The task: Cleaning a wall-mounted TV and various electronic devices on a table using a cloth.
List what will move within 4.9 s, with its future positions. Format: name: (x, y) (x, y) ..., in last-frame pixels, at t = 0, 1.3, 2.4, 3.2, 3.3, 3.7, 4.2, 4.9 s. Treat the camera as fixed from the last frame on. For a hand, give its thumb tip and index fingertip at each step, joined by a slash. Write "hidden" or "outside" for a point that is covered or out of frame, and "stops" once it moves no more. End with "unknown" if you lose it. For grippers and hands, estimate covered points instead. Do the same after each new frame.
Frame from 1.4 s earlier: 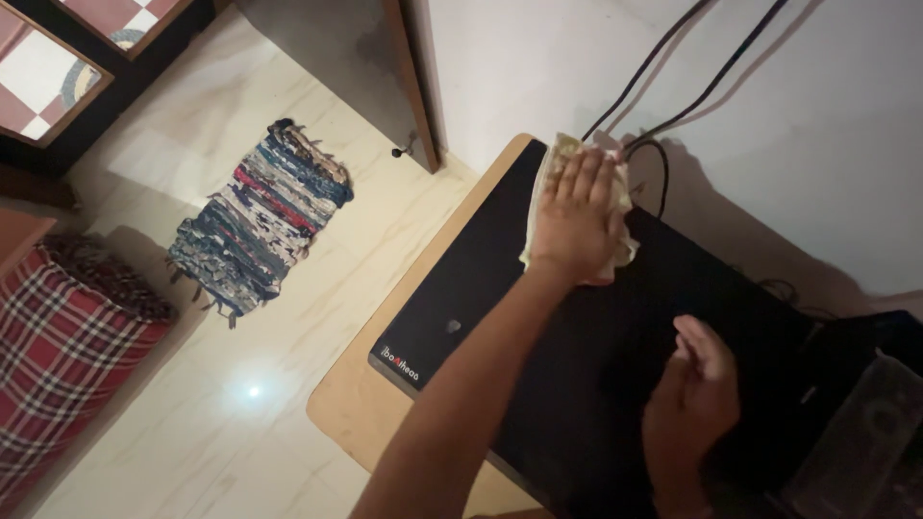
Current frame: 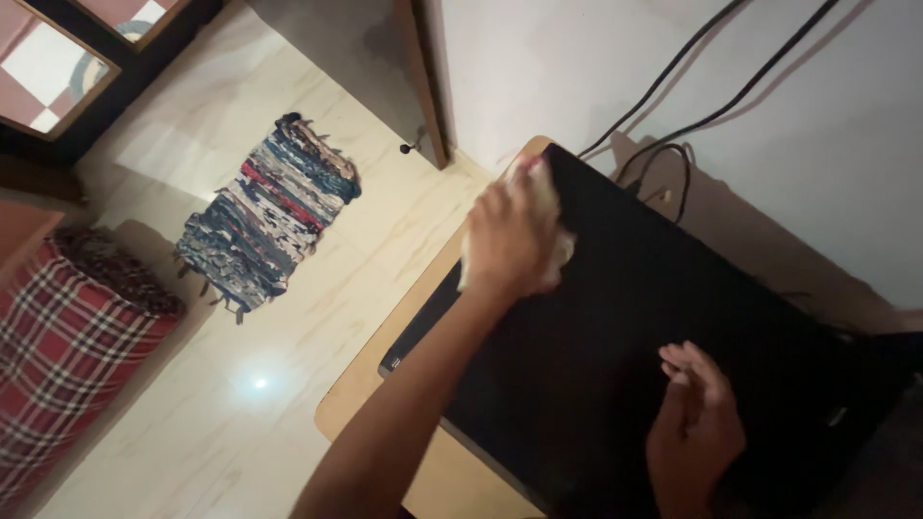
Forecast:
pale yellow cleaning cloth with pink patch: (519, 225) (554, 225) (711, 269) (679, 276) (609, 239) (803, 343) (790, 394) (790, 406)
left hand: (551, 213)/(522, 164) (598, 234)/(572, 177) (500, 343)/(511, 310) (497, 333)/(490, 289) (494, 332)/(486, 288) (505, 340)/(498, 295) (552, 369)/(549, 320) (601, 404)/(602, 355)
right hand: (685, 368)/(692, 346) (649, 354)/(649, 328) (679, 205)/(718, 188) (632, 226)/(684, 202) (555, 209)/(586, 169) (778, 283)/(831, 261) (750, 332)/(831, 320) (750, 343)/(827, 332)

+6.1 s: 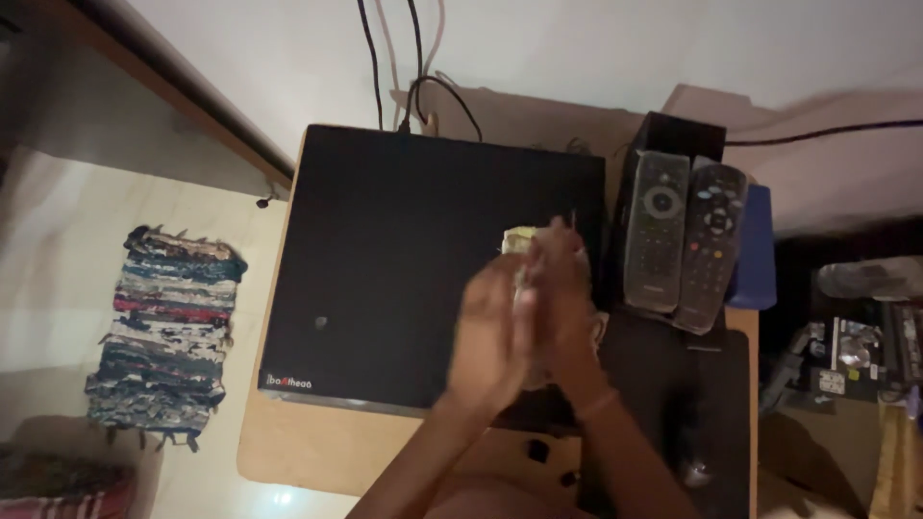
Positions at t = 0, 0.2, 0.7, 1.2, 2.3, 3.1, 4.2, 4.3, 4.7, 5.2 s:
pale yellow cleaning cloth with pink patch: (545, 300) (548, 280) (539, 243) (548, 208) (535, 182) (558, 190) (532, 229) (528, 190) (396, 309) (394, 350)
left hand: (523, 298)/(517, 262) (582, 276)/(576, 240) (587, 269)/(594, 202) (593, 231)/(596, 167) (580, 193)/(572, 136) (605, 219)/(612, 171) (580, 266)/(580, 207) (575, 223)/(575, 172) (441, 330)/(422, 275) (445, 378)/(411, 320)
right hand: (534, 274)/(526, 251) (599, 297)/(613, 265) (639, 335)/(644, 305) (619, 334)/(618, 308) (610, 315)/(606, 283) (605, 319)/(600, 291) (612, 344)/(608, 313) (610, 349)/(610, 318) (562, 355)/(558, 322) (483, 394)/(478, 360)

